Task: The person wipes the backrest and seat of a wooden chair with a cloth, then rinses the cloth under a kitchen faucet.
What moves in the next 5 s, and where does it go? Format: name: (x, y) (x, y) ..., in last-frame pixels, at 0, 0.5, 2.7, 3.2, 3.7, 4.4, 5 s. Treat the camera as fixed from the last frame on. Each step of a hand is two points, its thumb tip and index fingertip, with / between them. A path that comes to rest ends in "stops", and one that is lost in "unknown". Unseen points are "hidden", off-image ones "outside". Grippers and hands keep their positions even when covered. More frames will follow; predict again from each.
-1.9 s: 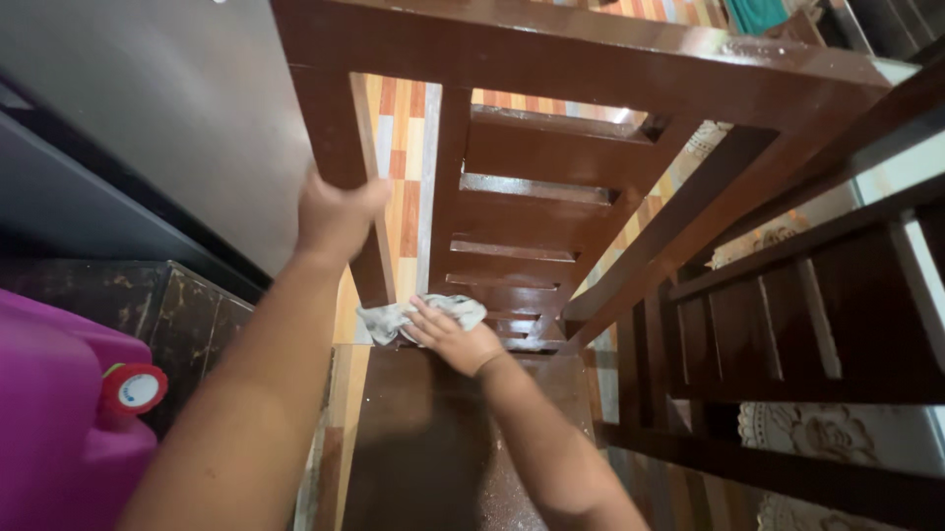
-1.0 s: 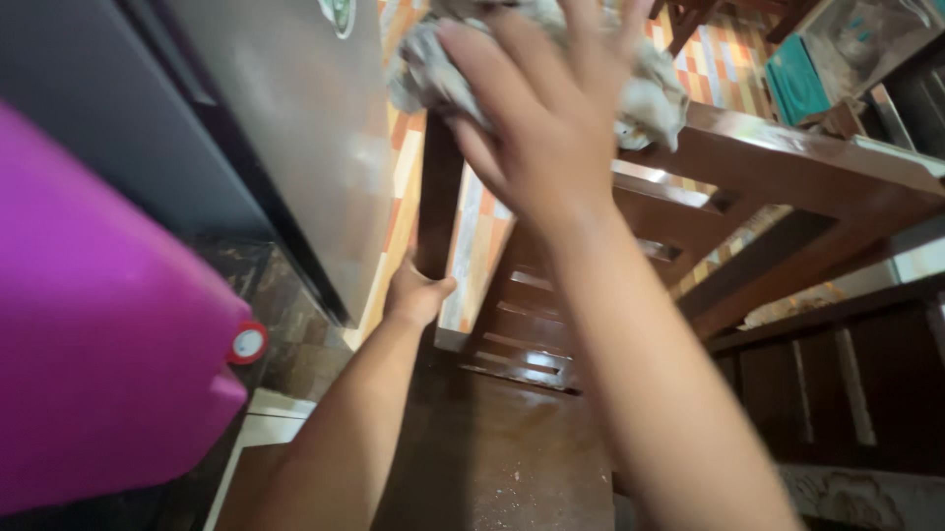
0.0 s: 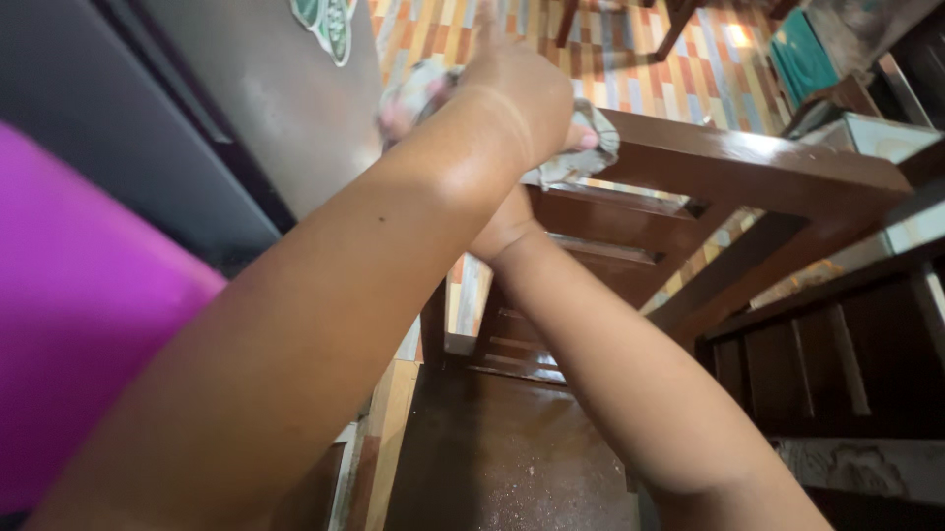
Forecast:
brown wooden slat-back chair: (524, 339) (562, 303) hidden (556, 295) (545, 310) (524, 323) (523, 342)
grey-white cleaning cloth: (569, 140) (435, 305) (466, 349) (477, 387) (535, 365) (534, 353) (607, 405)
left hand: (589, 142)/(527, 119) (513, 152)/(492, 86) unknown
right hand: (412, 199)/(413, 152) (449, 342)/(427, 330) (456, 369)/(466, 347) (484, 400)/(478, 387) (516, 370)/(516, 357) (528, 365)/(522, 349) (596, 440)/(589, 417)

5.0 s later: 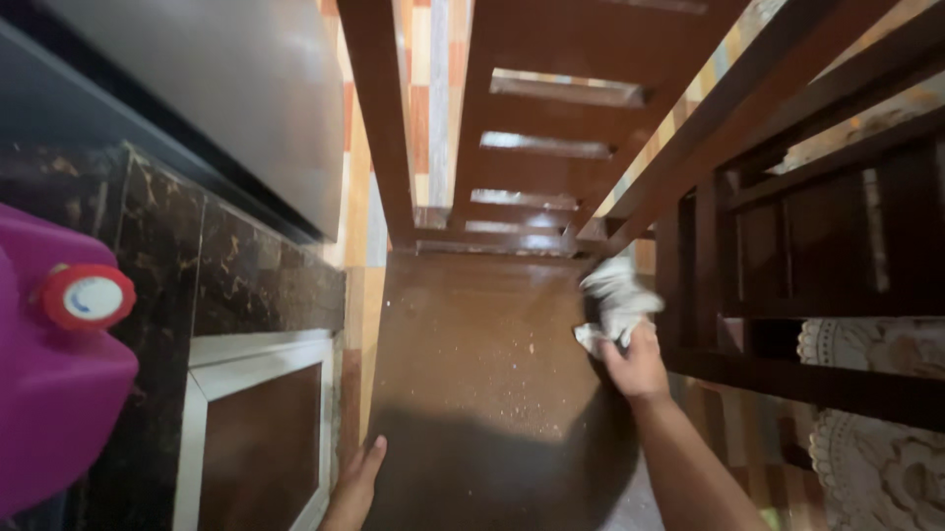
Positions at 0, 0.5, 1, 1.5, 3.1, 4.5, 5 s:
grey-white cleaning cloth: (617, 301) (405, 269) (524, 283) (634, 332) (468, 456) (403, 255) (611, 286)
left hand: (379, 441)/(377, 437) (379, 427)/(378, 422) (382, 430)/(390, 424) (381, 426)/(395, 425) (364, 422)/(384, 436) (376, 420)/(390, 418) (379, 426)/(385, 423)
right hand: (605, 342)/(596, 317) (389, 317)/(393, 286) (476, 329)/(504, 291) (594, 351)/(609, 333) outside/(434, 505) (393, 277)/(394, 256) (590, 285)/(591, 284)

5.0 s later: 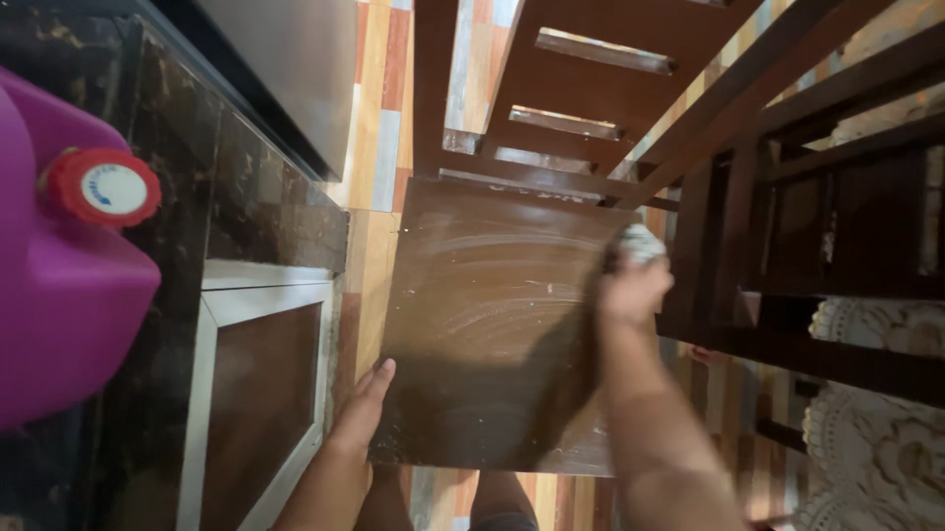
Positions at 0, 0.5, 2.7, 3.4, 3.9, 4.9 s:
brown wooden slat-back chair: (532, 207) (523, 213) (524, 227) (520, 251) (515, 281) hidden
grey-white cleaning cloth: (636, 248) (592, 283) (632, 505) (619, 505) outside outside
left hand: (386, 370)/(389, 368) (371, 367)/(389, 368) (339, 378)/(377, 385) (390, 415)/(387, 404) (372, 435)/(370, 428) unknown
right hand: (615, 245)/(615, 244) (581, 318)/(574, 292) (659, 469)/(646, 465) (634, 477)/(623, 472) (612, 510)/(601, 502) outside

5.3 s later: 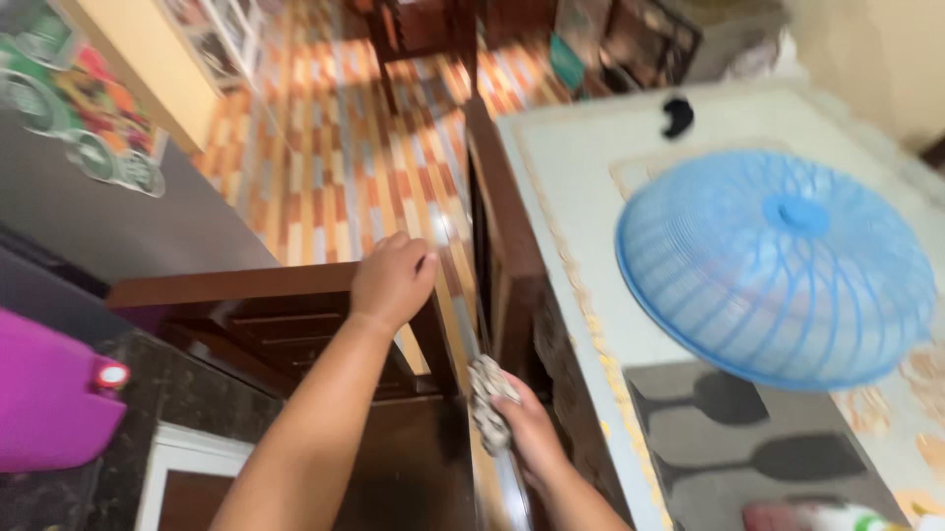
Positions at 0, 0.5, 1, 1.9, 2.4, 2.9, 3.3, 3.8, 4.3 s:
brown wooden slat-back chair: (295, 361) (405, 372) (449, 461) (463, 489) outside outside (550, 518) (437, 490) (379, 491)
grey-white cleaning cloth: (490, 401) (554, 415) (582, 484) (544, 493) (529, 511) (536, 504) (521, 518) (540, 491) outside
left hand: (431, 260)/(424, 264) (515, 353)/(505, 357) (569, 466)/(561, 466) (577, 463)/(565, 461) (566, 454)/(556, 455) (553, 449)/(546, 449) (537, 449)/(529, 450) (571, 471)/(550, 467) (225, 291)/(219, 278)
right hand: (497, 398)/(493, 374) (567, 414)/(564, 390) (596, 526)/(627, 463) (539, 496)/(549, 487) (527, 507)/(538, 496) outside/(544, 504) (527, 505)/(539, 493) (530, 509)/(543, 484) outside

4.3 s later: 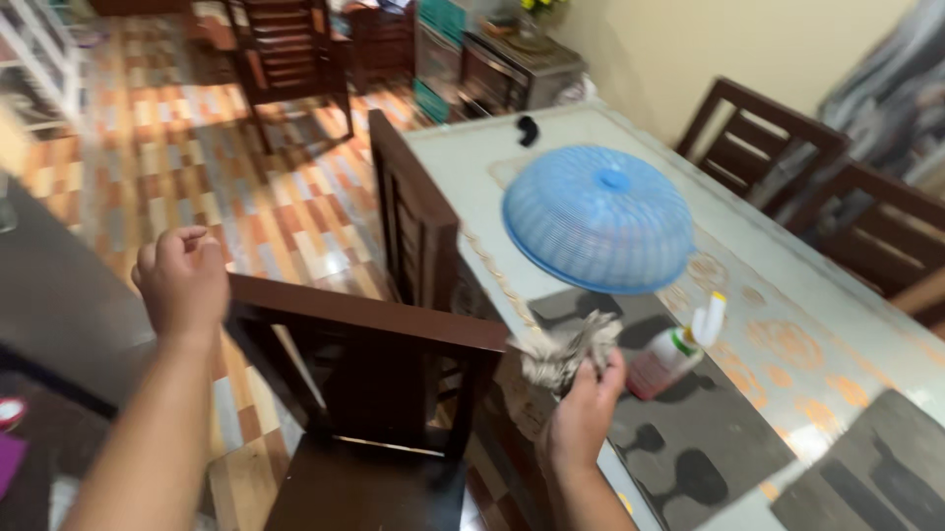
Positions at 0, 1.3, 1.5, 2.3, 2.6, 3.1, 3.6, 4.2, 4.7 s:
brown wooden slat-back chair: (369, 398) (255, 401) (230, 438) outside outside outside outside outside outside
grey-white cleaning cloth: (569, 354) (335, 248) (275, 259) (311, 451) (427, 527) outside outside outside outside
left hand: (207, 245)/(198, 236) outside outside outside outside outside outside outside outside
right hand: (589, 360)/(603, 337) (324, 229)/(322, 209) (258, 243)/(253, 219) (312, 406)/(303, 395) (445, 502)/(420, 478) outside outside outside outside

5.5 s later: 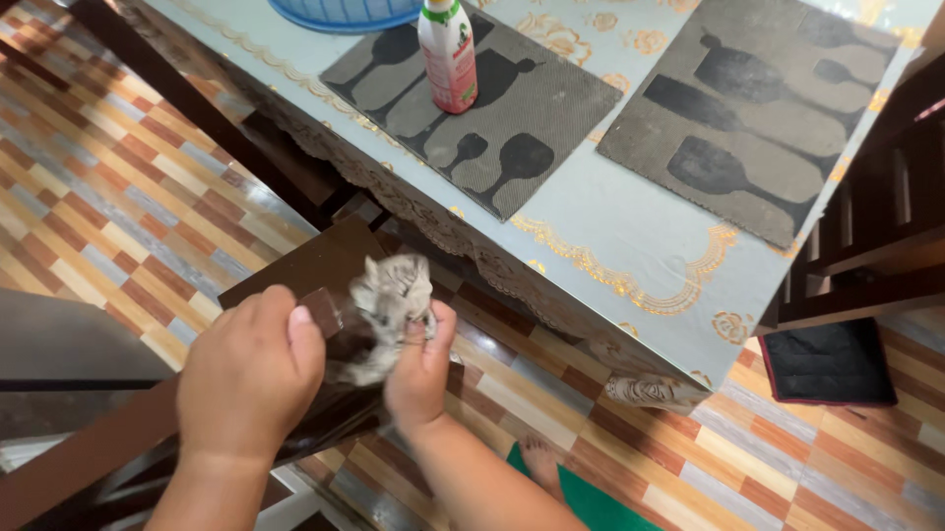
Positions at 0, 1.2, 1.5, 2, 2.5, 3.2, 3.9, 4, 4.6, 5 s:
brown wooden slat-back chair: (303, 406) (335, 343) (323, 359) (302, 370) (257, 390) (131, 421) (159, 410) (146, 405) (157, 409) (150, 401)
grey-white cleaning cloth: (388, 307) (407, 311) (471, 279) (492, 382) (354, 321) (271, 347) (216, 426) (233, 418) (267, 410) (254, 365)
left hand: (301, 310)/(286, 323) (294, 310)/(283, 320) (336, 180)/(321, 203) (313, 197)/(281, 160) (156, 416)/(87, 379) (87, 427)/(16, 426) (80, 425)/(11, 421) (76, 427)/(6, 425) (52, 422)/(8, 425) (48, 425)/(28, 427)
right hand: (412, 325)/(416, 307) (418, 329)/(425, 316) (510, 286)/(514, 264) (512, 388)/(510, 335) (359, 313)/(385, 274) (250, 362)/(283, 328) (237, 438)/(217, 411) (248, 406)/(262, 357) (299, 412)/(276, 379) (237, 392)/(244, 341)

